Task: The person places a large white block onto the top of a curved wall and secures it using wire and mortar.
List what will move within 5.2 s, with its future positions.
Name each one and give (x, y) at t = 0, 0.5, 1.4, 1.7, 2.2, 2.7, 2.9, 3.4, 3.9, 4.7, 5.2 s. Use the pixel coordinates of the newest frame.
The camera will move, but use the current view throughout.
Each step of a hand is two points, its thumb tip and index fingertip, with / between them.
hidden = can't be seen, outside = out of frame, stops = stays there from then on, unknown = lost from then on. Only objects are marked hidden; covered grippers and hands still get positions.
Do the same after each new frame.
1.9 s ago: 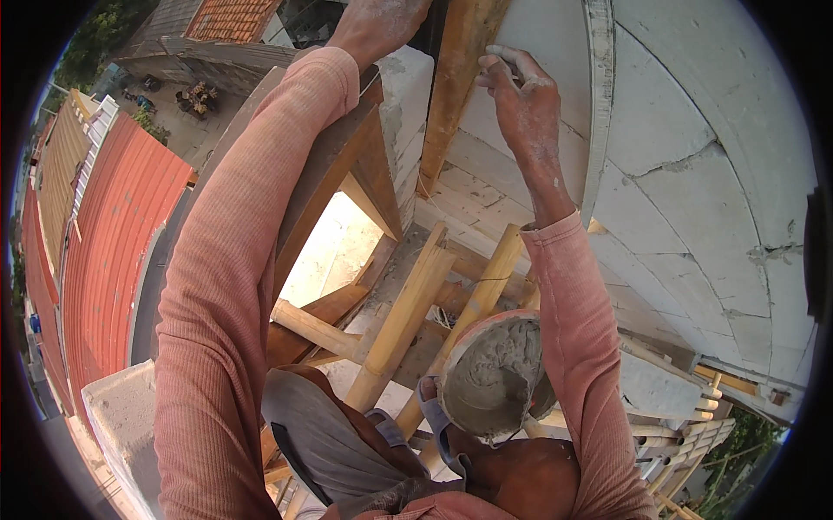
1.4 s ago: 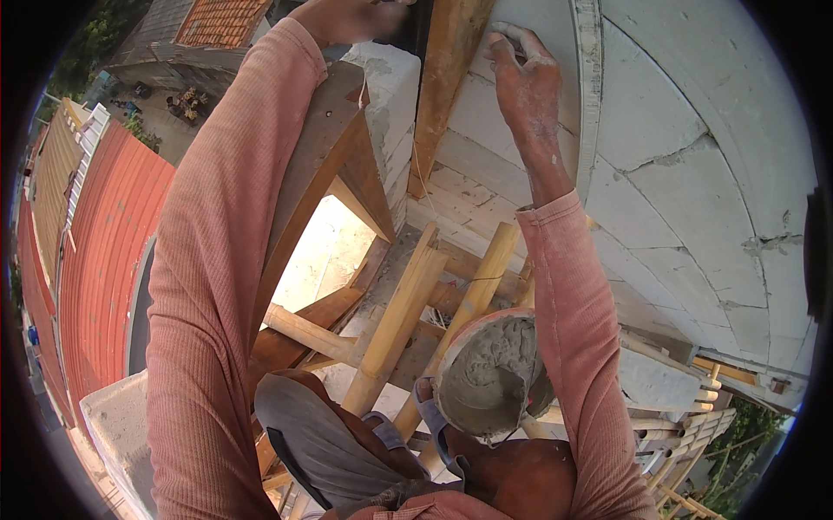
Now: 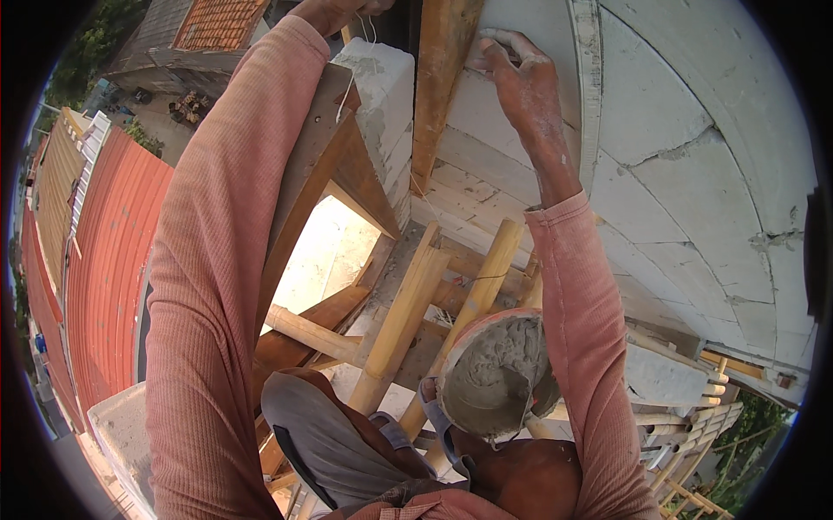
thin white string: (361, 55) (360, 54) (361, 57) (365, 68) (366, 60) (355, 97) (352, 113) (451, 100) (460, 120) (460, 75) (478, 82)
short dark tie wire: hidden hidden hidden hidden hidden hidden hidden (483, 70) (478, 56) (470, 34) (493, 40)
left hand: outside outside outside outside outside outside outside (441, 32)/(457, 37) (479, 51)/(478, 47) (475, 30)/(476, 21) (453, 13)/(449, 12)
right hand: (487, 40)/(484, 33) (488, 49)/(483, 43) (472, 54)/(470, 48) (487, 61)/(482, 55) (474, 61)/(470, 55) (484, 61)/(478, 55) (489, 69)/(484, 63) (505, 67)/(492, 66) (485, 71)/(490, 56) (483, 68)/(480, 63) (516, 65)/(511, 58)

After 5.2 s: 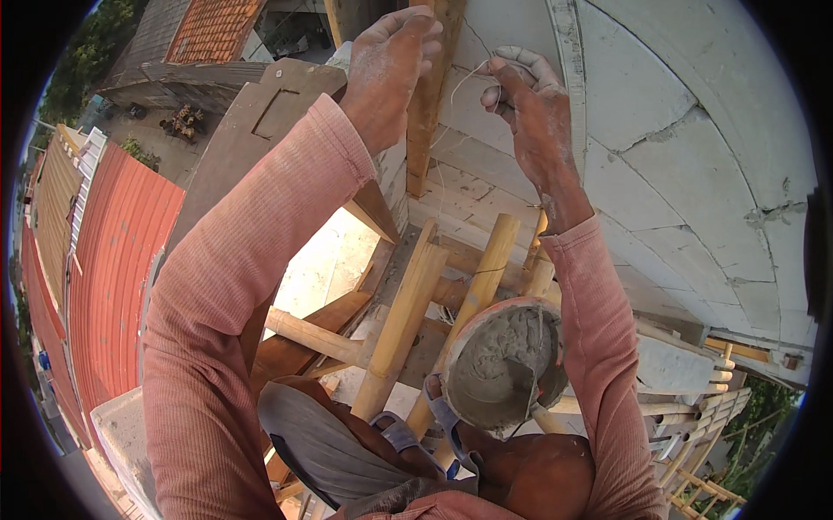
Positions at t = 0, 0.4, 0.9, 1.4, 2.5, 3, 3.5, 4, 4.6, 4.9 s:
thin white string: (465, 78) (492, 73) (499, 55) (492, 30) (484, 11) (458, 46) (445, 39) (457, 35) (448, 49) (463, 75)
short dark tie wire: (476, 36) (496, 21) (494, 10) outside outside outside outside outside outside (475, 11)
left hand: (436, 13)/(433, 13) outside outside outside outside outside outside outside outside outside
right hand: (500, 59)/(496, 53) (524, 61)/(521, 59) (518, 49)/(518, 43) (525, 37)/(522, 32) (514, 23)/(518, 4) (496, 26)/(498, 15) (500, 36)/(501, 29) (496, 55)/(499, 36) (486, 48)/(496, 35) (488, 52)/(496, 41)

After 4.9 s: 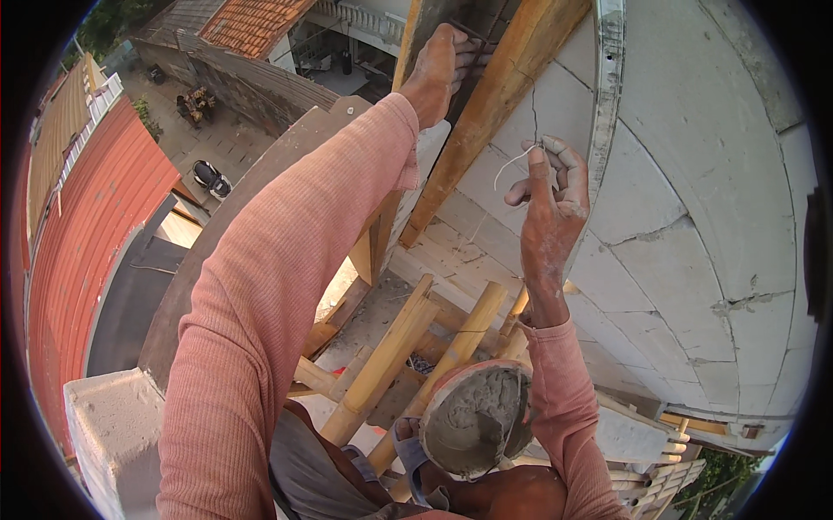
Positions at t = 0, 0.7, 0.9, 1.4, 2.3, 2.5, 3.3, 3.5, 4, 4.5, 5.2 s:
thin white string: (508, 162) (525, 153) (521, 141) (508, 143) (500, 126) (485, 139) (412, 55) (404, 62) (419, 95) (459, 95) (445, 71)
short dark tie wire: (534, 109) (541, 119) (538, 118) (522, 126) (544, 92) hidden hidden hidden hidden hidden hidden
left hand: (466, 28)/(479, 40) (447, 25)/(452, 43) (444, 13)/(443, 46) (457, 11)/(464, 29) (578, 69)/(543, 92) (535, 79)/(521, 91) outside outside outside/(482, 2) (509, 14)/(516, 6) outside
right hand: (535, 150)/(541, 139) (564, 134)/(568, 124) (558, 131)/(560, 118) (547, 128)/(548, 118) (535, 116)/(549, 98) (513, 118)/(520, 95) (527, 117)/(533, 96) (525, 119)/(530, 100) (527, 117)/(534, 99) (533, 116)/(541, 101) (523, 121)/(528, 105)

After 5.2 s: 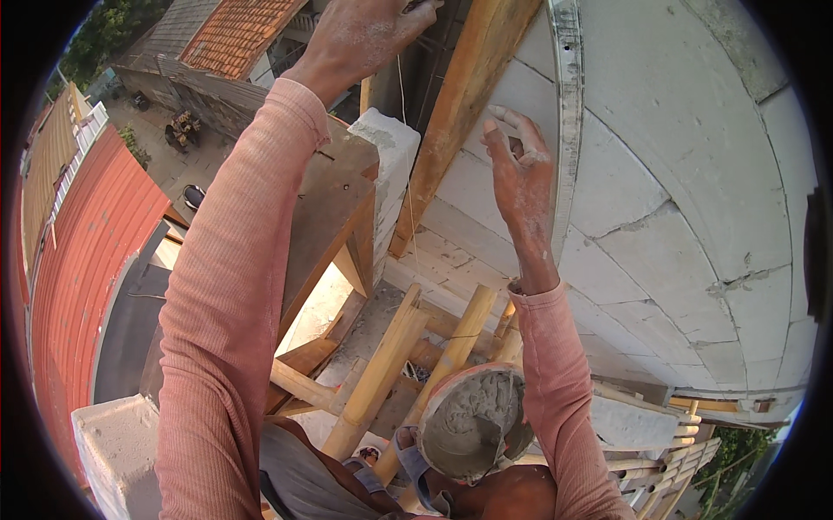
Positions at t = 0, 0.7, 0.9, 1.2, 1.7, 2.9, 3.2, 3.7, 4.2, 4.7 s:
thin white string: (401, 84) (407, 78) (387, 64) (353, 53) hidden (374, 81) (379, 83) (383, 52) (376, 65) (367, 66)
left hand: (434, 0)/outside outside outside outside outside outside/(418, 11) (449, 6)/(437, 11) (452, 10)/(454, 13) (447, 9)/(434, 15) (443, 14)/(429, 13)
right hand: (487, 124)/(492, 107) (497, 120)/(498, 103) (501, 125)/(503, 109) (502, 128)/(504, 111) (490, 128)/(489, 114) (481, 128)/(479, 118) (482, 128)/(480, 119) (491, 145)/(491, 136) (481, 156)/(481, 147) (476, 164)/(474, 157)

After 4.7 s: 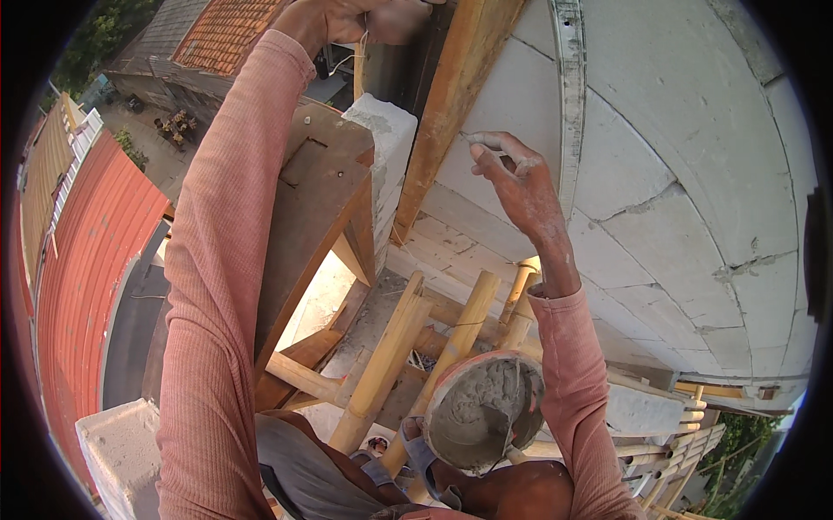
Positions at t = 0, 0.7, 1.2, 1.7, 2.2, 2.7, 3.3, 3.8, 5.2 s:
thin white string: (359, 49) (361, 54) (346, 62) (366, 67) (354, 61) (369, 67) (366, 59) (372, 70) (352, 73)
left hand: outside outside/(420, 2) outside outside outside (446, 12)/(437, 16) (435, 4)/(420, 13) (437, 14)/(445, 13) (423, 10)/(437, 5)
right hand: (478, 147)/(475, 139) (461, 156)/(459, 146) (459, 162)/(457, 154) (448, 167)/(447, 159) (453, 168)/(452, 160) (446, 165)/(445, 157) (449, 172)/(448, 164) stops

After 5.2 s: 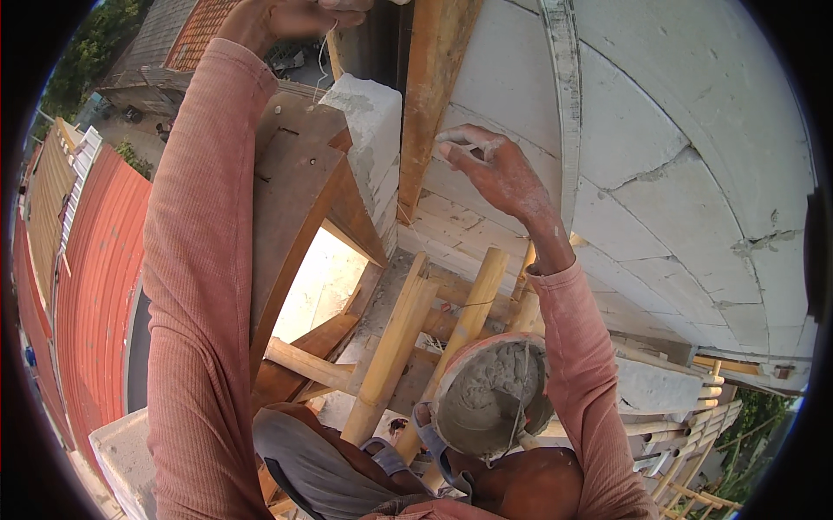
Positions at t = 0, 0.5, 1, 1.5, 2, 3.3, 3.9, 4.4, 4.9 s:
thin white string: (324, 55) (344, 49) (336, 33) (354, 49) (332, 51) (358, 48) (352, 49) (347, 42) (336, 42)
left hand: outside outside outside outside outside outside outside/(384, 10) outside outside

